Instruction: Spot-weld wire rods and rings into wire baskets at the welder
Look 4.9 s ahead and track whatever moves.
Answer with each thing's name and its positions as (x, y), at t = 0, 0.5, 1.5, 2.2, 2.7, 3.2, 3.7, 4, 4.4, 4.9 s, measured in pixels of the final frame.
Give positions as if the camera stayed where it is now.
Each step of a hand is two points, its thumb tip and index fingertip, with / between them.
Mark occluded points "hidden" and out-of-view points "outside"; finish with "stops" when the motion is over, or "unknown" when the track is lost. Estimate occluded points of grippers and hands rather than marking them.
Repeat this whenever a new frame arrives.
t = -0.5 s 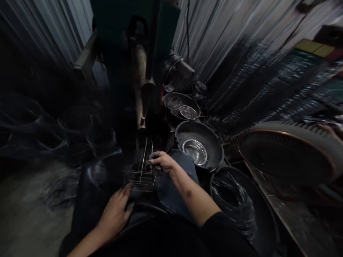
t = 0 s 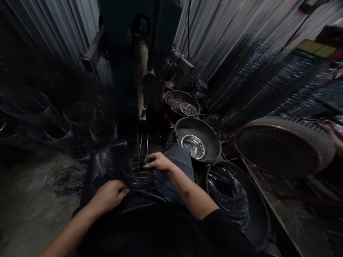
wire basket with arched handle: (140, 169) (144, 169) (141, 168) (140, 167) (140, 169) (143, 170) (141, 168) (141, 167) (135, 158) (143, 155)
left hand: (130, 188)/(131, 190) (144, 154)/(141, 151) (137, 144)/(136, 144) (135, 155)/(135, 150) (136, 161)/(138, 156) (136, 161)/(138, 158) (137, 162)/(138, 158) (136, 163)/(137, 158) (125, 146)/(116, 127) (136, 135)/(137, 131)
right hand: (143, 168)/(146, 165) (145, 168)/(146, 167) (151, 156)/(150, 152) (143, 160)/(141, 155) (144, 157)/(139, 154) (147, 161)/(143, 158) (147, 162)/(146, 156) (143, 157)/(144, 150) (139, 145)/(137, 139) (154, 133)/(152, 129)

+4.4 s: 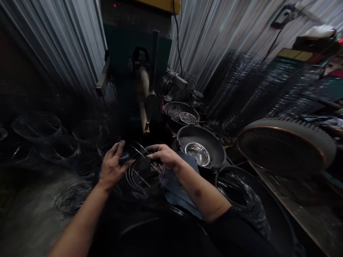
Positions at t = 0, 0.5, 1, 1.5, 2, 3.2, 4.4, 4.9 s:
wire basket with arched handle: (144, 169) (151, 165) (150, 155) (154, 171) (155, 169) stops
left hand: (133, 159)/(124, 141) (143, 148)/(144, 143) (148, 141)/(146, 136) (141, 130)/(144, 123) (142, 129)/(143, 129) unknown
right hand: (147, 157)/(144, 151) (159, 144)/(157, 141) (163, 138)/(160, 131) (154, 127)/(151, 125) (153, 127)/(152, 129) (155, 125)/(151, 125) stops

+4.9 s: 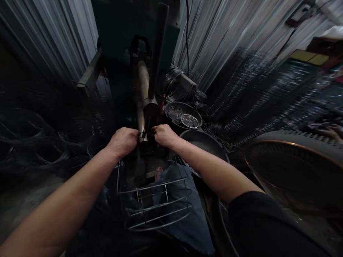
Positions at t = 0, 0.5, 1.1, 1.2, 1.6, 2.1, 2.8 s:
wire basket with arched handle: (154, 190) (157, 184) (150, 187) (151, 186) (148, 188) (144, 191) (142, 186)
left hand: (138, 138)/(141, 137) (135, 139)/(134, 134) (132, 139)/(132, 135) (132, 139)/(132, 135) (133, 138)/(133, 135) (129, 140)/(129, 137) (124, 138)/(125, 137)
right hand: (156, 135)/(149, 134) (155, 135)/(154, 134) (158, 136)/(160, 134) (158, 136)/(161, 135) stops

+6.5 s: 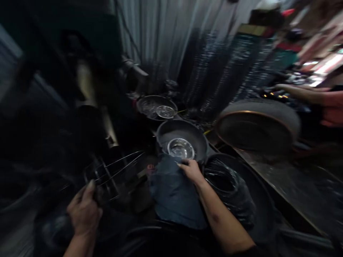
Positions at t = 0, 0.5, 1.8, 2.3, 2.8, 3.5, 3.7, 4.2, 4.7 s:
wire basket with arched handle: (105, 176) (91, 185) (103, 185) (102, 179) (98, 165) (91, 160) (91, 162) stops
left hand: (92, 182)/(91, 185) (75, 191)/(77, 195) (105, 191)/(99, 178) (107, 181)/(106, 168) (103, 164)/(101, 154) (99, 152)/(100, 148) (99, 151)/(100, 150) (100, 151)/(99, 149) (97, 146)/(97, 145)
right hand: (175, 163)/(175, 164) (116, 167)/(119, 167) (112, 175)/(115, 177) (114, 172)/(118, 174) (107, 157)/(113, 158) (103, 144)/(108, 146) (104, 144)/(108, 146) (103, 145)/(108, 146) (93, 174)/(94, 173)

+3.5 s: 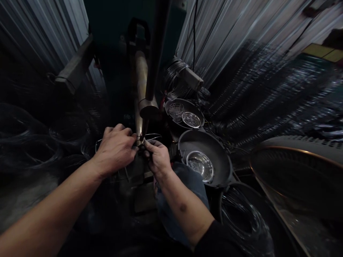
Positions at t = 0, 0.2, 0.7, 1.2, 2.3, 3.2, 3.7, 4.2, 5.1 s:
wire basket with arched handle: (128, 153) (128, 155) (127, 156) (125, 155) (113, 221) (135, 210) (136, 202) (133, 202) (131, 177)
left hand: (137, 147)/(136, 142) (137, 146)/(136, 144) (137, 146)/(134, 143) (135, 140)/(133, 138) (114, 189)/(116, 176) (137, 218)/(137, 199) (138, 207)/(136, 195) (137, 209)/(134, 196) (136, 179)/(135, 166)
right hand: (143, 141)/(146, 144) (144, 140)/(146, 143) (144, 142)/(146, 143) (127, 169)/(127, 166) (153, 224)/(153, 214) (146, 215)/(146, 209) unknown

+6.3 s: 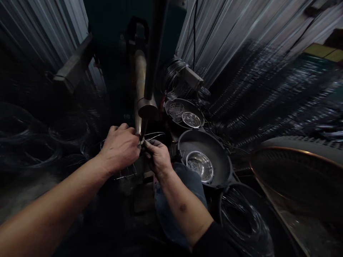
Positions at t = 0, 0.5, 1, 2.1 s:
wire basket with arched handle: (130, 153) (126, 155) (123, 154) (123, 154)
left hand: (139, 144)/(137, 143) (123, 148)/(109, 128) (119, 172)/(114, 159) (123, 170)/(118, 159)
right hand: (145, 142)/(146, 144) (141, 166)/(142, 158) (134, 179)/(132, 176) (137, 174)/(135, 172)

